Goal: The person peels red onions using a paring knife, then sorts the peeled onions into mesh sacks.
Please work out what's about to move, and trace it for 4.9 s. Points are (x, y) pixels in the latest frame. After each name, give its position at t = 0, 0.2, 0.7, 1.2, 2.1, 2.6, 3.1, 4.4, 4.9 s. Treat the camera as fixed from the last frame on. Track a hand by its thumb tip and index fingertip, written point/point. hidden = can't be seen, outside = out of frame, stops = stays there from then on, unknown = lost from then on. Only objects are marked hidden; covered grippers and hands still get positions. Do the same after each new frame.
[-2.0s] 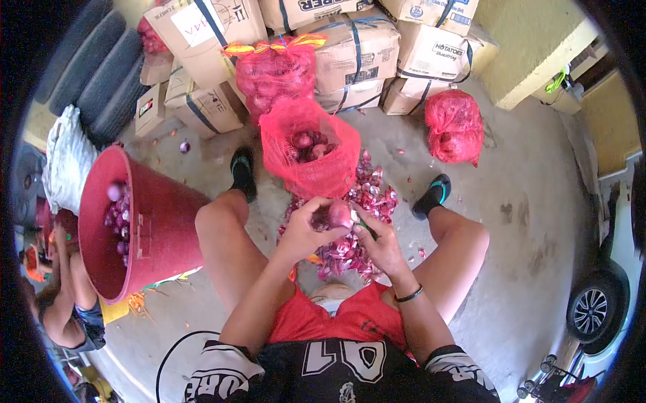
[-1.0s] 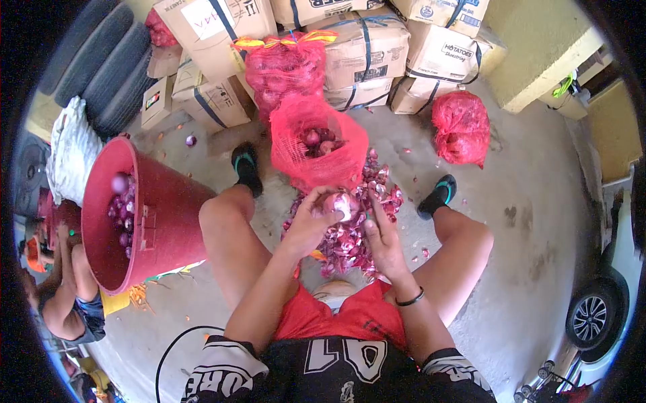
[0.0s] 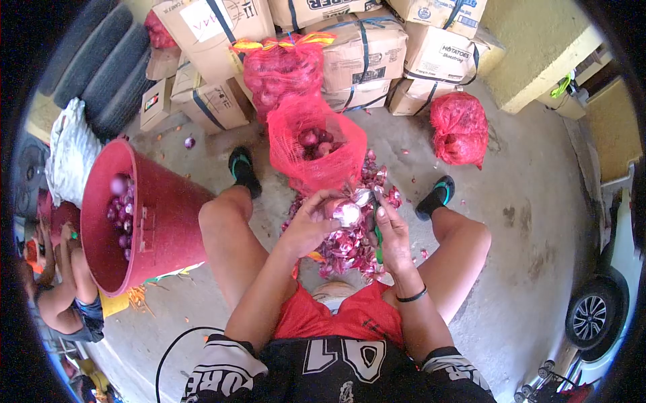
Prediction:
green-handled paring knife: (378, 226) (366, 233) (384, 214) (355, 224) (362, 220) (376, 221) (361, 219) (373, 209) (355, 216)
left hand: (338, 222)/(338, 191) (334, 209)/(333, 186) (331, 210)/(328, 185) (341, 219)/(333, 191) (341, 223)/(339, 209) (338, 220)/(337, 198) (331, 211)/(325, 190) (338, 218)/(333, 196) (335, 214)/(328, 195)
right hand: (379, 209)/(371, 194) (369, 224)/(357, 206) (382, 212)/(388, 192) (352, 233)/(361, 203) (359, 223)/(357, 207) (382, 214)/(373, 196) (363, 224)/(362, 203) (371, 216)/(376, 192) (357, 228)/(356, 204)

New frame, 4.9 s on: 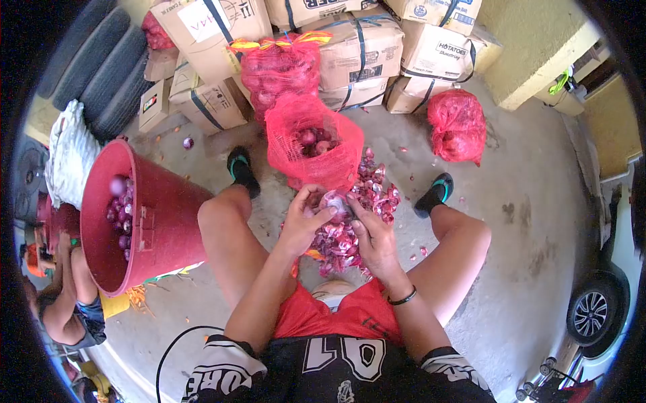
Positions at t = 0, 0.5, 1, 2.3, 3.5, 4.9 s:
green-handled paring knife: (352, 212) (371, 209) (358, 233) (354, 221) (351, 218) (359, 211)
right hand: (355, 223)/(354, 199) (372, 208)/(368, 194) (358, 223)/(354, 199) (357, 226)/(363, 197) (352, 227)/(357, 199) (357, 217)/(356, 199)

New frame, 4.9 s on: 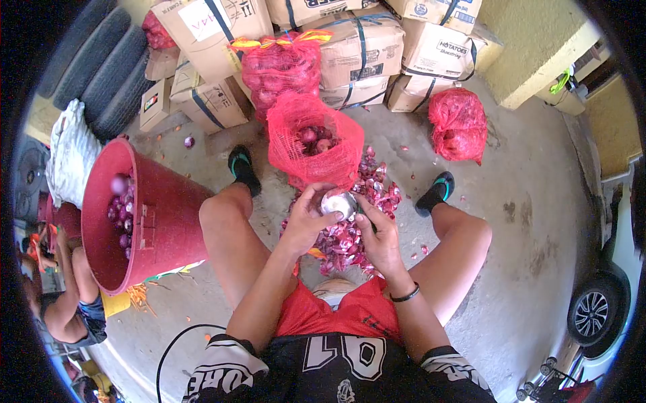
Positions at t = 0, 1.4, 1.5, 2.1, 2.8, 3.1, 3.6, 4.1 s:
red onion: (338, 206) (337, 200) (328, 198) (338, 202) (326, 195) (320, 194) (326, 197) (327, 197)
green-handled paring knife: (359, 210) (360, 209) (385, 200) (356, 217) (403, 192) (441, 212) (615, 281) (616, 283)
left hand: (340, 216)/(332, 187) (341, 212)/(337, 185) (338, 213)/(335, 188) (340, 212)/(334, 189) (321, 198)/(323, 185) (315, 198)/(315, 185) (321, 201)/(321, 185) (322, 200)/(322, 185)
right hand: (358, 215)/(357, 197) (363, 216)/(361, 198) (384, 205)/(382, 187) (356, 225)/(360, 204) (392, 202)/(394, 189) (435, 207)/(434, 203) unknown

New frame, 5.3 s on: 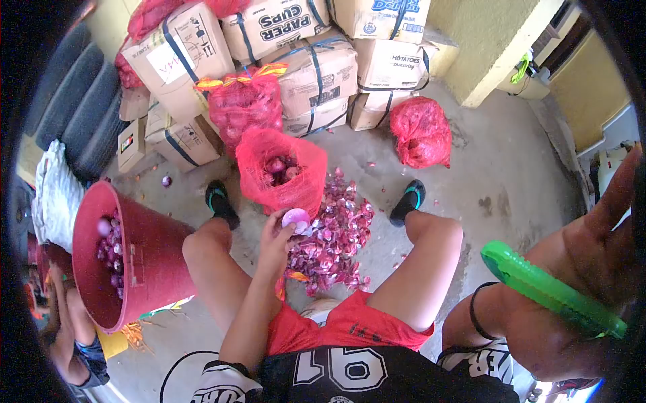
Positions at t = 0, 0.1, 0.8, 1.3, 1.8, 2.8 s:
red onion: (296, 221) (295, 221) (296, 221) (296, 221) (297, 223) (312, 245)
green-handled paring knife: (553, 290) (553, 291) (541, 306) (542, 297) (533, 229) (338, 236)
left hand: (292, 225)/(290, 210) (292, 225)/(290, 210) (292, 226)/(289, 210) (294, 225)/(290, 210) (294, 226)/(293, 211) (303, 248)/(317, 227)

